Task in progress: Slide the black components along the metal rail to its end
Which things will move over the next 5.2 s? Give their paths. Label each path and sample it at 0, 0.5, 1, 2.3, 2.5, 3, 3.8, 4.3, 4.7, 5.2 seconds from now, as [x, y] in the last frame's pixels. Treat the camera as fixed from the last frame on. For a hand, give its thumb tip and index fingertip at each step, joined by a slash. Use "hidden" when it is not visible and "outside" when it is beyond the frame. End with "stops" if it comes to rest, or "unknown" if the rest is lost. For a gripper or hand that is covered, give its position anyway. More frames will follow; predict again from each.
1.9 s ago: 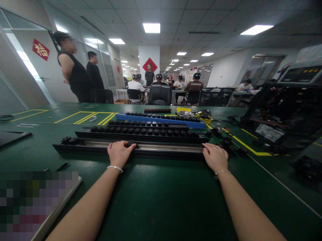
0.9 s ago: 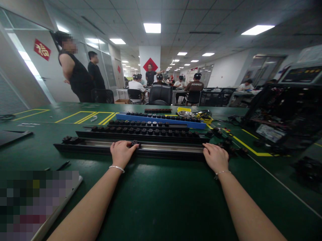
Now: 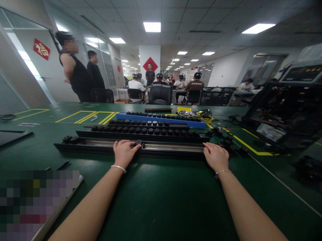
small black slider component with round knob: [139, 143] [141, 144] [143, 143] [146, 143] [147, 143] [148, 144] [150, 144] [152, 145] [153, 145] [154, 145]
left hand: [139, 144]/[137, 145] [141, 145]/[139, 145] [142, 146]/[139, 144] [143, 147]/[142, 145] [144, 147]/[144, 146] [145, 148]/[145, 146] [148, 152]/[148, 146] [148, 153]/[149, 146] [150, 155]/[150, 146] [150, 156]/[151, 146]

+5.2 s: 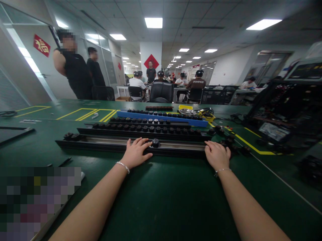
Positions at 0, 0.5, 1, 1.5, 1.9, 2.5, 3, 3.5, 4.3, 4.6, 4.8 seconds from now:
small black slider component with round knob: [155, 143] [158, 143] [160, 143] [162, 143] [164, 143] [168, 144] [168, 144] [172, 145] stops
right hand: [208, 146]/[204, 143] [197, 146]/[193, 143] [178, 148]/[175, 145] [162, 145]/[165, 141] [162, 144]/[165, 142] [165, 144]/[167, 142] [165, 145]/[167, 141] [170, 145]/[172, 142] stops

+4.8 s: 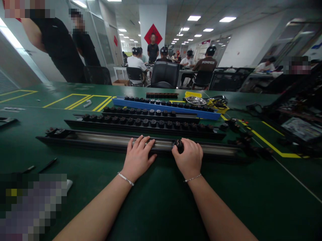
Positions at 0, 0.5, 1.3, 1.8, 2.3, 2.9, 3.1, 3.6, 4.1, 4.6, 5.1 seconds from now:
small black slider component with round knob: [179, 145] [183, 145] [186, 145] [189, 146] [188, 146] [191, 146] [195, 146] [196, 146] [199, 147] stops
right hand: [177, 146]/[179, 141] [180, 146]/[182, 142] [183, 146]/[186, 142] [186, 146]/[188, 142] [186, 146]/[188, 142] [189, 146]/[190, 142] [192, 146]/[194, 142] [193, 146]/[195, 142] [196, 147]/[198, 143] [197, 147]/[199, 142] [199, 147]/[201, 142]

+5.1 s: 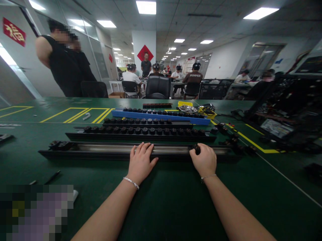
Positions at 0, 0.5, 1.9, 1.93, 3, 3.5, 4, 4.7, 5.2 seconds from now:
small black slider component with round knob: [197, 149] [199, 149] [208, 149] [208, 149] [212, 149] [212, 149] [214, 149] [217, 149] [220, 149]
right hand: [194, 149]/[196, 145] [196, 150]/[197, 146] [205, 150]/[206, 147] [205, 150]/[206, 147] [209, 149]/[211, 147] [207, 149]/[209, 147] [210, 149]/[212, 147] [213, 149]/[215, 147] [215, 148]/[217, 149]

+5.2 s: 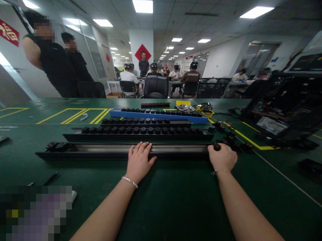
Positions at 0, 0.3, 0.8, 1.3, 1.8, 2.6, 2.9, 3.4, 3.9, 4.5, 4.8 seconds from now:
small black slider component with round knob: [217, 147] [218, 147] [220, 147] [224, 147] [227, 146] [230, 147] [232, 147] [234, 148] [236, 148] stops
right hand: [212, 146]/[214, 146] [213, 146]/[215, 146] [215, 146]/[218, 146] [219, 146]/[222, 146] [221, 146]/[225, 146] [225, 146]/[228, 146] [226, 146]/[229, 146] [228, 146]/[231, 146] stops

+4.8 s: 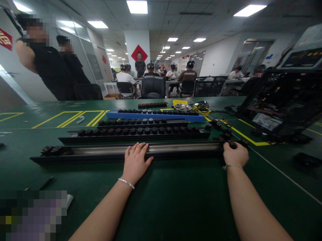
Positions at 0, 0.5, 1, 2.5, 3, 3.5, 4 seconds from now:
small black slider component with round knob: [232, 145] [233, 144] [234, 145] hidden [250, 147] [255, 156] [255, 156]
left hand: [150, 156]/[149, 145] [150, 157]/[149, 145] [150, 156]/[149, 145] [150, 156]/[149, 145] [152, 156]/[148, 144] [77, 137]/[67, 135] [73, 146]/[60, 148]

